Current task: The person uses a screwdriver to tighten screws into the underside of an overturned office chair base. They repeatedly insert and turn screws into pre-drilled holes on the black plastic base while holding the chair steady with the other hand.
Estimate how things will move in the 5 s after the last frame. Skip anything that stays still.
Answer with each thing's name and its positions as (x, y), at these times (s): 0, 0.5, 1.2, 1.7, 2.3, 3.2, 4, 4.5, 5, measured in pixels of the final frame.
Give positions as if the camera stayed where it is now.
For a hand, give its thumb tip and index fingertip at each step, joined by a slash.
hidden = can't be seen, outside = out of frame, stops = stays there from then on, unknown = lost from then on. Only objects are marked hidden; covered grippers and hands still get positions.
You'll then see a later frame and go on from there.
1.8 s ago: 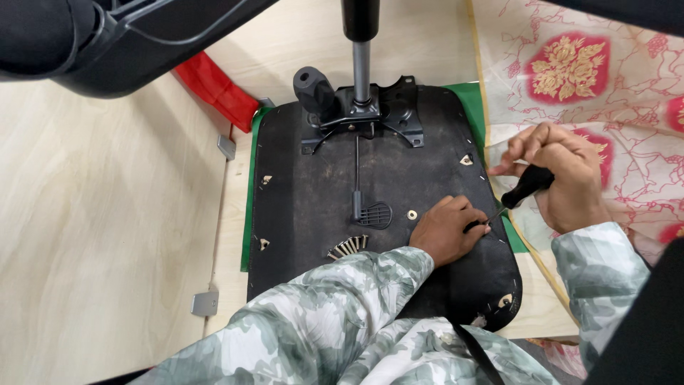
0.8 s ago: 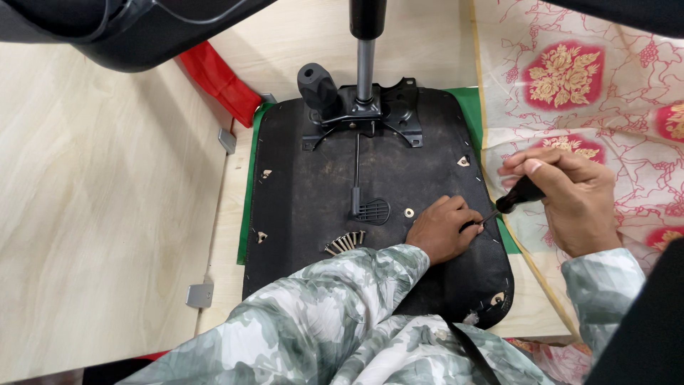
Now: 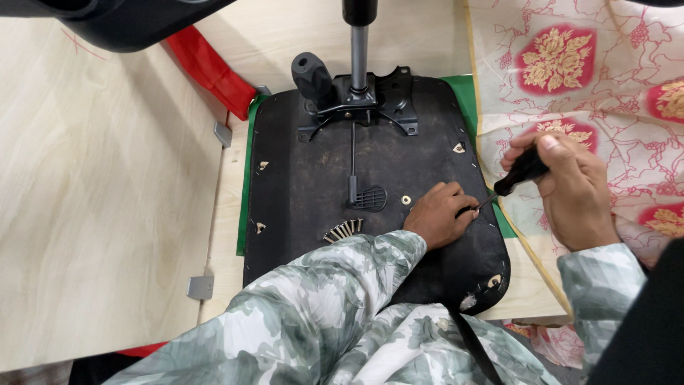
black-handled screwdriver: (512, 180) (521, 181) (510, 176) (513, 171) (503, 170) (496, 176) (522, 172) (514, 174) (510, 171)
right hand: (550, 137)/(522, 143) (536, 137)/(542, 146) (548, 135)/(519, 142) (527, 127)/(522, 123) (529, 129)/(503, 134) (491, 117)/(487, 153) (548, 132)/(546, 145) (532, 112)/(524, 149) (537, 128)/(515, 140)

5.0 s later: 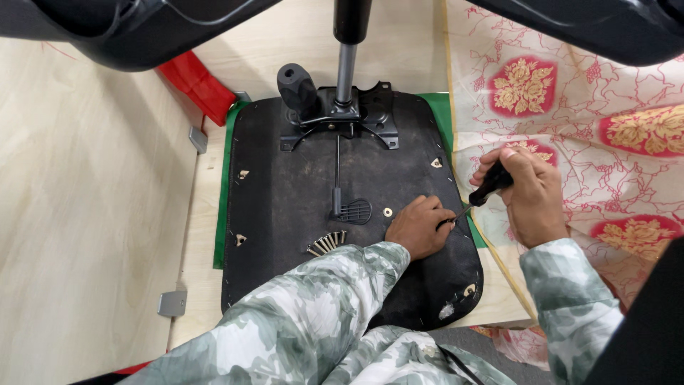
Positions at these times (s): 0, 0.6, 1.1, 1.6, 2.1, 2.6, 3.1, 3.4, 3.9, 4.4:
right hand: (508, 152)/(489, 162) (494, 151)/(488, 174) (513, 149)/(489, 159) (504, 158)/(506, 170) (498, 134)/(483, 161) (514, 156)/(502, 163) (504, 159)/(493, 159) (490, 131)/(475, 163) (533, 144)/(505, 151) (512, 150)/(513, 164)

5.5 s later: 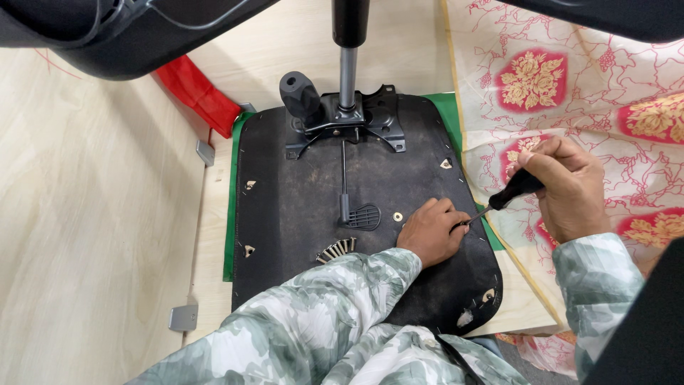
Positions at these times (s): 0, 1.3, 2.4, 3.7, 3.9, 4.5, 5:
black-handled screwdriver: (507, 195) (492, 194) (496, 186) stops
right hand: (529, 154)/(532, 162) (519, 162)/(507, 163) (526, 145)/(508, 147) (519, 155)/(501, 161) (509, 154)/(514, 165) (499, 121)/(490, 152) (521, 145)/(498, 153)

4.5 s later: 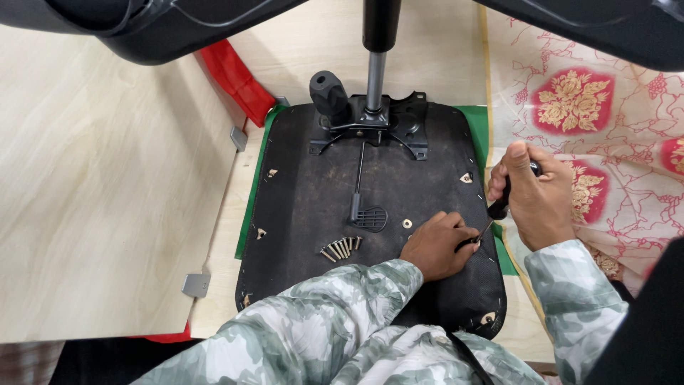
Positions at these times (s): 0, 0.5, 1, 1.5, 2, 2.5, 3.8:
black-handled screwdriver: (502, 203) (506, 207) (508, 220) (509, 215) (515, 217) (518, 216) (504, 217)
right hand: (517, 143)/(504, 173) (538, 170)/(513, 175) (522, 191)/(523, 185) (553, 169)/(534, 178) (540, 176)/(542, 189) (585, 160)/(546, 185) (537, 156)/(515, 177)

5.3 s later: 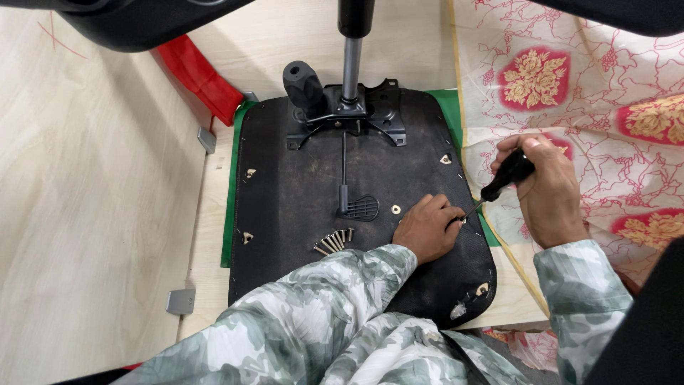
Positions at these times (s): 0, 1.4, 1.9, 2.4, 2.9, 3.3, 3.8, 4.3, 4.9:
black-handled screwdriver: (498, 184) (512, 191) (507, 183) (499, 181) (483, 181) (497, 193) (510, 188) (516, 188) (503, 183)
left hand: (459, 224)/(462, 216) (473, 229)/(470, 222) (470, 224)/(468, 219) stops
right hand: (534, 139)/(508, 146) (537, 129)/(521, 161) (536, 137)/(514, 144) (516, 146)/(499, 146) (491, 153)/(483, 161) (510, 162)/(486, 170) (532, 146)/(519, 157) (551, 130)/(532, 158) (522, 150)/(511, 153)

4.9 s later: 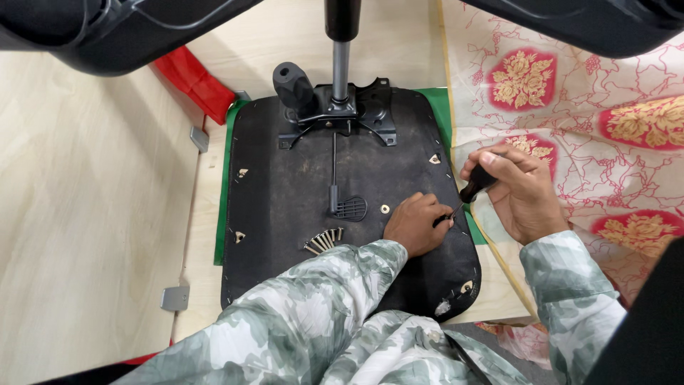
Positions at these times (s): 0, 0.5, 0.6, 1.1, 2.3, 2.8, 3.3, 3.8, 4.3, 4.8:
black-handled screwdriver: (473, 187) (488, 193) (491, 192) (488, 188) (474, 192) (474, 192) (482, 193) (471, 189) (473, 195) (470, 187)
right hand: (490, 157)/(480, 159) (496, 158)/(487, 152) (501, 152)/(485, 150) (520, 144)/(503, 150) (501, 155)/(488, 155) (490, 147)/(498, 164) (536, 137)/(504, 160) (492, 156)/(485, 160) (490, 152)/(472, 146) (507, 146)/(480, 152)

